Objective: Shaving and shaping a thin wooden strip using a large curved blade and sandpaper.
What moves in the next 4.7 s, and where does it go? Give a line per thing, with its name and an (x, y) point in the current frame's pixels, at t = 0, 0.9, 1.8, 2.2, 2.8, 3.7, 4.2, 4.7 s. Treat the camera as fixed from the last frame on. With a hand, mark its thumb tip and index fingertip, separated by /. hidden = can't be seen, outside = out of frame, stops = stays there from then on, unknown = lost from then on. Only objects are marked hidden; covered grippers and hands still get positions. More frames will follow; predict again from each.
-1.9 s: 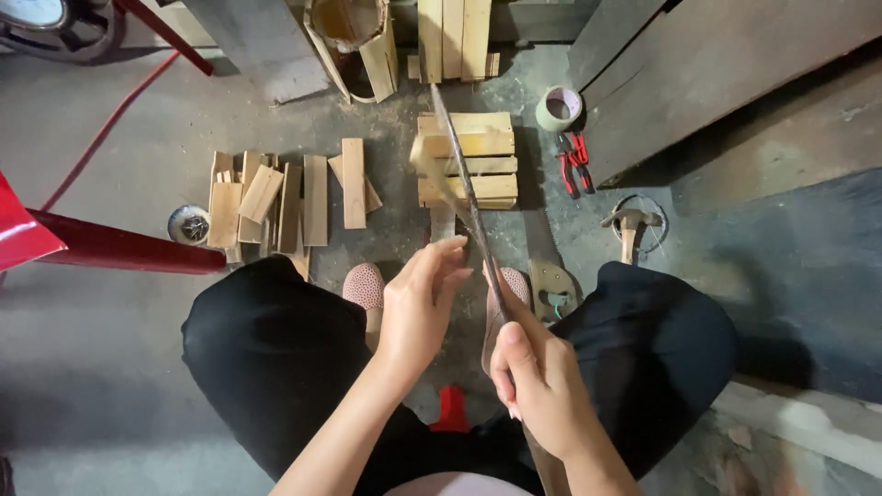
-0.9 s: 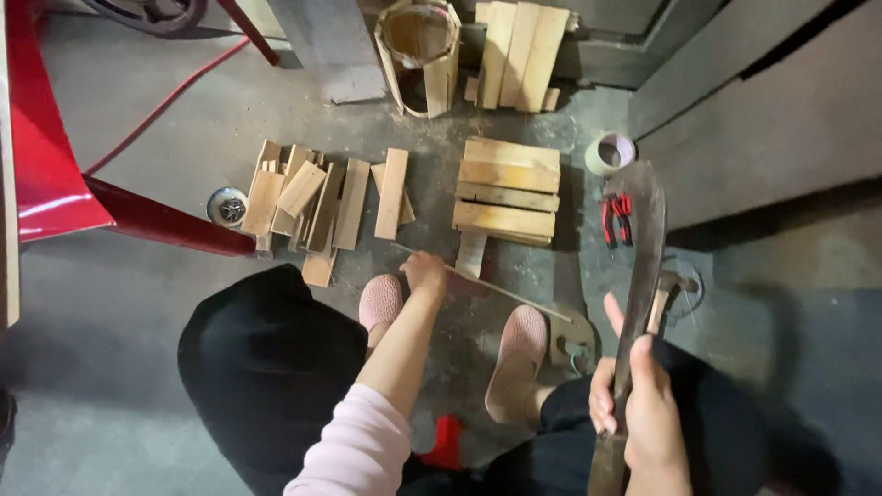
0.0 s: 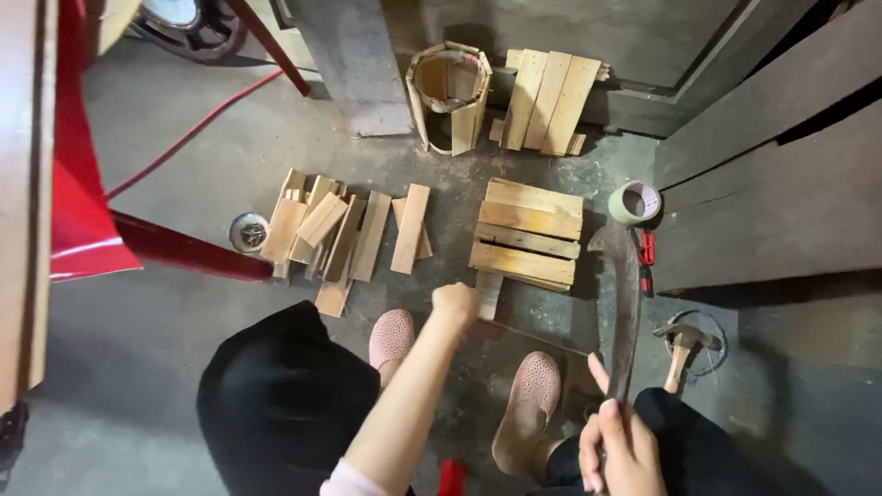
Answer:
large curved blade with wooden handle: (624, 344) (510, 407) (499, 446) (506, 442) (472, 458) (436, 464) (442, 457) (440, 454)
thin wooden strip: (517, 331) (532, 301) (566, 362) (651, 383) (591, 375) (542, 383) (521, 376) (527, 376)
left hand: (467, 305)/(466, 305) (455, 403)/(484, 376) (487, 481)/(499, 455) (474, 461)/(497, 437) (480, 470)/(503, 445) (467, 433)/(490, 420) (463, 428)/(480, 410) (463, 423)/(481, 409)
right hand: (608, 399)/(592, 358) outside/(524, 457) outside/(509, 441) outside/(517, 444) outside/(521, 451) outside/(480, 451) outside/(476, 443) outside/(488, 438)

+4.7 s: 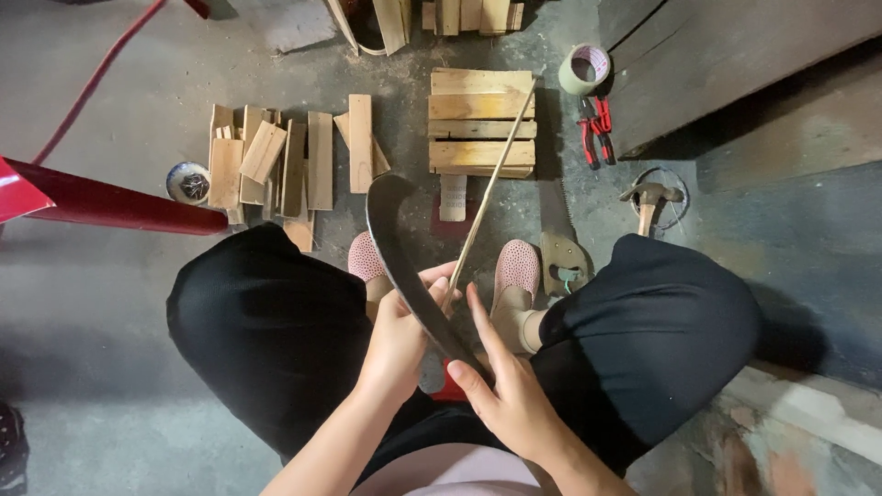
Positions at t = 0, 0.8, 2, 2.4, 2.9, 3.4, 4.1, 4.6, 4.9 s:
large curved blade with wooden handle: (427, 311) (448, 287) (459, 271) (519, 246) (464, 289) (452, 301) (482, 247) (491, 233) (491, 233)
thin wooden strip: (489, 190) (470, 191) (458, 264) (499, 237) (497, 190) (480, 216) (458, 315) (458, 300) (456, 299)
left hand: (444, 278)/(461, 267) (448, 287)/(463, 281) (430, 277)/(433, 272) (382, 279)/(378, 266) (396, 279)/(385, 267) (373, 271)/(361, 260) (446, 303)/(462, 285) (450, 299)/(454, 285) (451, 297)/(452, 289)
right hand: (452, 364)/(471, 289) (467, 335)/(470, 276) (479, 324)/(477, 270) (524, 286)/(525, 231) (507, 354)/(495, 272) (492, 382)/(465, 294) (449, 331)/(468, 253) (456, 313)/(476, 259) (463, 315)/(495, 263)

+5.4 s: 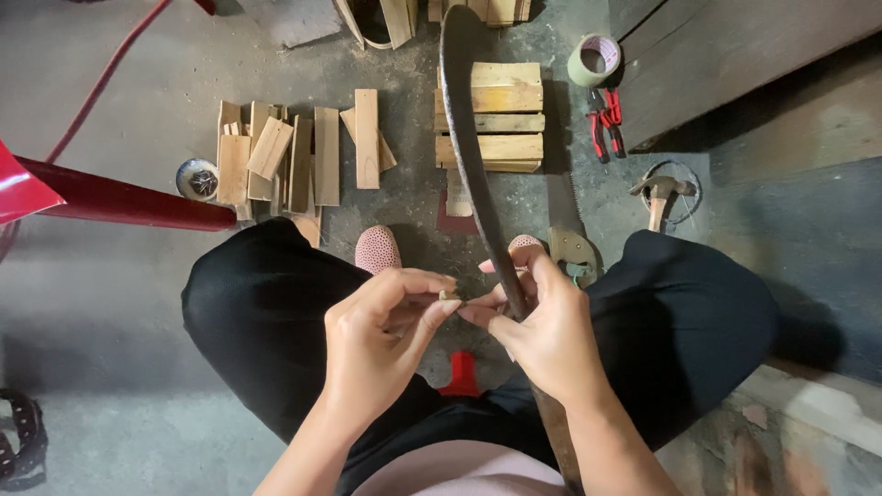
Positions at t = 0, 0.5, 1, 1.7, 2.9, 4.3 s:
large curved blade with wooden handle: (493, 234) (485, 242) (490, 240) (598, 221) (447, 248) (439, 314)
thin wooden strip: (453, 299) (454, 307) (454, 304) (430, 255) (505, 214) (494, 166)
left hand: (454, 305)/(446, 292) (457, 315)/(450, 306) (451, 306)/(459, 297) (366, 280)/(358, 275) (448, 370)/(449, 359) (431, 354)/(449, 352)
right hand: (467, 317)/(499, 267) (453, 319)/(477, 268) (466, 315)/(488, 276) (538, 277)/(571, 246) (450, 304)/(468, 284) (472, 378)/(482, 302)

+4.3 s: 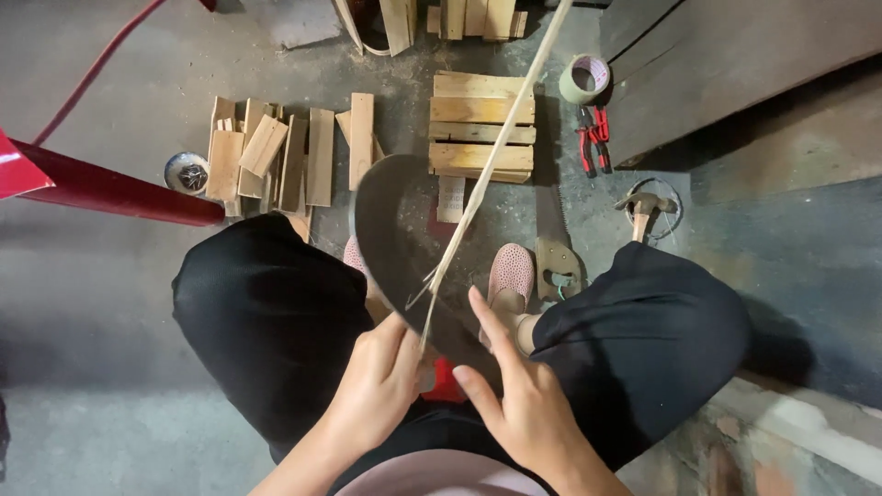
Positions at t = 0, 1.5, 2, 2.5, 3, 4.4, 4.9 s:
large curved blade with wooden handle: (430, 310) (539, 269) (834, 294) (664, 259) (603, 300) (454, 318) (483, 304)
thin wooden strip: (489, 168) (598, 184) (594, 181) (562, 228) (626, 180) (635, 199) (630, 204)
left hand: (420, 349)/(437, 349) (448, 331)/(457, 368) (445, 326)/(451, 356) (435, 345)/(437, 375) (452, 331)/(460, 341) (431, 333)/(451, 330) (440, 333)/(446, 331)
right hand: (460, 373)/(473, 299) (541, 335)/(562, 277) (816, 306)/(823, 255) (638, 316)/(644, 278) (610, 357)/(621, 301) (491, 385)/(504, 328) (522, 367)/(543, 310)

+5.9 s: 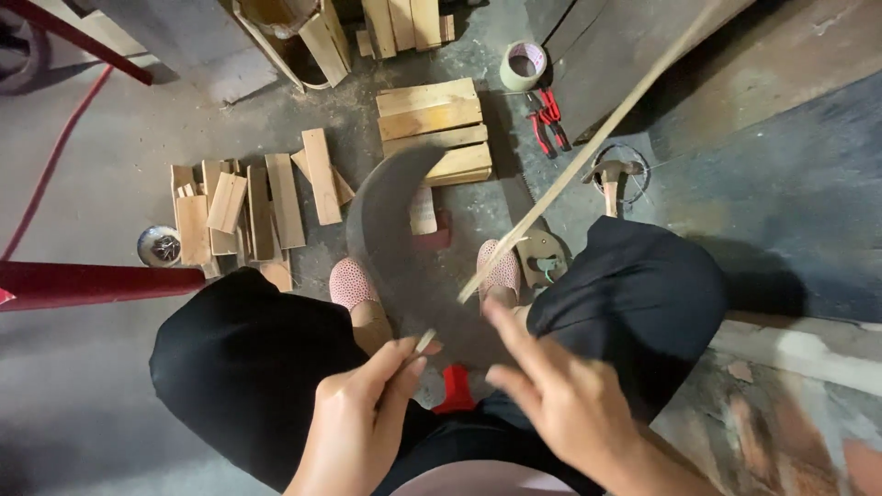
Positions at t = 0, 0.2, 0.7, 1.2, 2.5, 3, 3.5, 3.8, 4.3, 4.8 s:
large curved blade with wooden handle: (434, 314) (435, 320) (549, 253) (515, 254) (427, 321) (455, 289) (507, 276) (475, 288) (491, 276) (449, 303)
thin wooden strip: (568, 176) (574, 177) (548, 185) (546, 192) (524, 176) (522, 163) (515, 166) (547, 221) (552, 263) (491, 321)
left hand: (416, 367)/(423, 369) (418, 363)/(434, 351) (412, 364)/(429, 358) (412, 364)/(422, 359) (410, 347)/(417, 351) (406, 348)/(421, 338) (410, 348)/(432, 349) (409, 391)/(433, 377) (363, 365)/(377, 325) (407, 301)/(426, 299)
right hand: (496, 368)/(500, 308) (502, 371)/(509, 307) (548, 317)/(561, 260) (535, 319)/(544, 261) (486, 356)/(488, 299) (492, 355)/(496, 294) (528, 336)/(509, 256) (501, 326)/(449, 280) (518, 298)/(446, 276) (476, 316)/(438, 318)

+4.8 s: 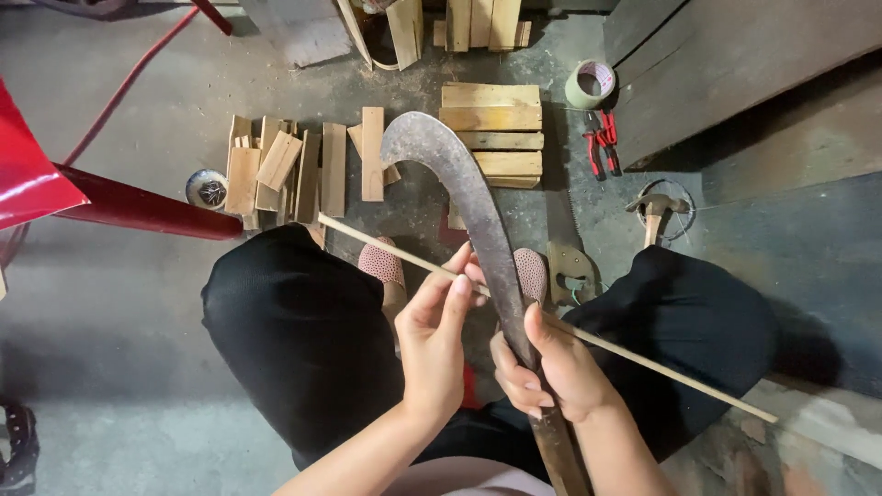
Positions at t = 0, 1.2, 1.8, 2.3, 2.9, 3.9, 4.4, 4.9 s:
large curved blade with wooden handle: (506, 292) (524, 280) (553, 276) (580, 267) (596, 277) (577, 273) (773, 296) (854, 404)
thin wooden strip: (544, 317) (465, 301) (509, 309) (505, 312) (496, 306) (452, 297) (202, 255) (110, 102)
left hand: (465, 281)/(482, 284) (480, 304)/(464, 309) (513, 334)/(498, 344) (511, 333)/(492, 346) (507, 329)/(482, 341) (479, 311)/(463, 316) (229, 235)/(234, 219) (74, 327)/(59, 313)
right hand: (535, 308)/(489, 305) (562, 359)/(491, 278) (586, 367)/(505, 322) (607, 355)/(543, 284) (615, 365)/(536, 366) (602, 351)/(536, 301) (780, 355)/(725, 268) (817, 418)/(849, 390)

